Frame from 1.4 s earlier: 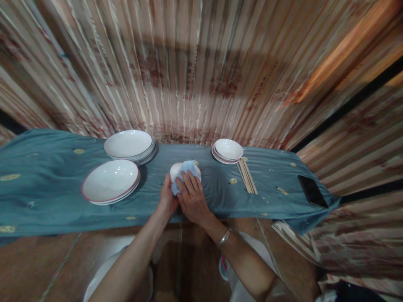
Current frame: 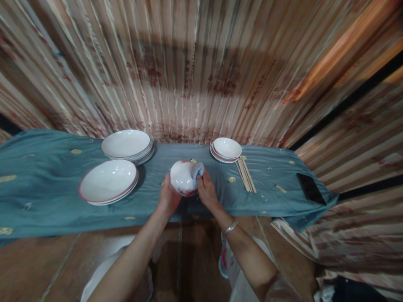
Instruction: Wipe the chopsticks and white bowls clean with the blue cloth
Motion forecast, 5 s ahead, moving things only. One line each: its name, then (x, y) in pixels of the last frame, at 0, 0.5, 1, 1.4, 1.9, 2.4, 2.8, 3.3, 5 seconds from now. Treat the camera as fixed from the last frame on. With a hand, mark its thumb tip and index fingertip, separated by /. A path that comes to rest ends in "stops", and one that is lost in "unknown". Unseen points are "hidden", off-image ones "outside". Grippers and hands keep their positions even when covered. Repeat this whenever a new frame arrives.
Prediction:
white bowl with red flower pattern: (184, 178) (182, 178) (181, 176) (182, 176) (181, 177) (181, 175) (185, 175) (187, 178) (186, 187)
light blue cloth: (198, 173) (193, 177) (188, 179) (189, 172) (188, 174) (190, 180) (197, 184) (200, 182) (199, 179)
left hand: (169, 173)/(181, 167) (167, 173)/(181, 167) (166, 174)/(182, 169) (174, 176)/(188, 169) (168, 176)/(183, 172) (163, 176)/(183, 173) (173, 178)/(178, 170) (176, 180)/(179, 173) (176, 172)/(177, 175)
right hand: (199, 176)/(201, 166) (194, 185)/(201, 171) (183, 198)/(184, 180) (182, 188)/(182, 172) (184, 192)/(178, 179) (188, 199)/(185, 182) (195, 199)/(201, 180) (201, 186)/(204, 175) (200, 179)/(196, 169)

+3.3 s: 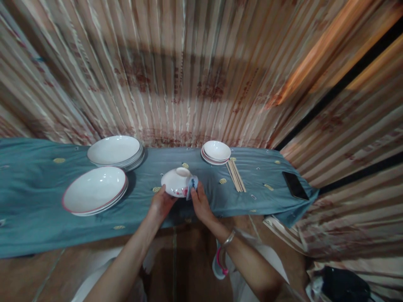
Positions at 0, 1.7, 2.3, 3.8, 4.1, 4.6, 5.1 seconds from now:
white bowl with red flower pattern: (179, 182) (177, 191) (176, 188) hidden (184, 185) stops
light blue cloth: (192, 185) (190, 182) (186, 184) (186, 192) (191, 192) (196, 191) (198, 192)
left hand: (167, 184)/(171, 177) (167, 176)/(168, 180) (166, 173)/(168, 178) unknown
right hand: (193, 189)/(196, 178) (191, 182)/(187, 173) (189, 194)/(187, 177) (192, 196)/(182, 185) (197, 190)/(189, 178) (204, 186)/(201, 180) (203, 186)/(200, 191)

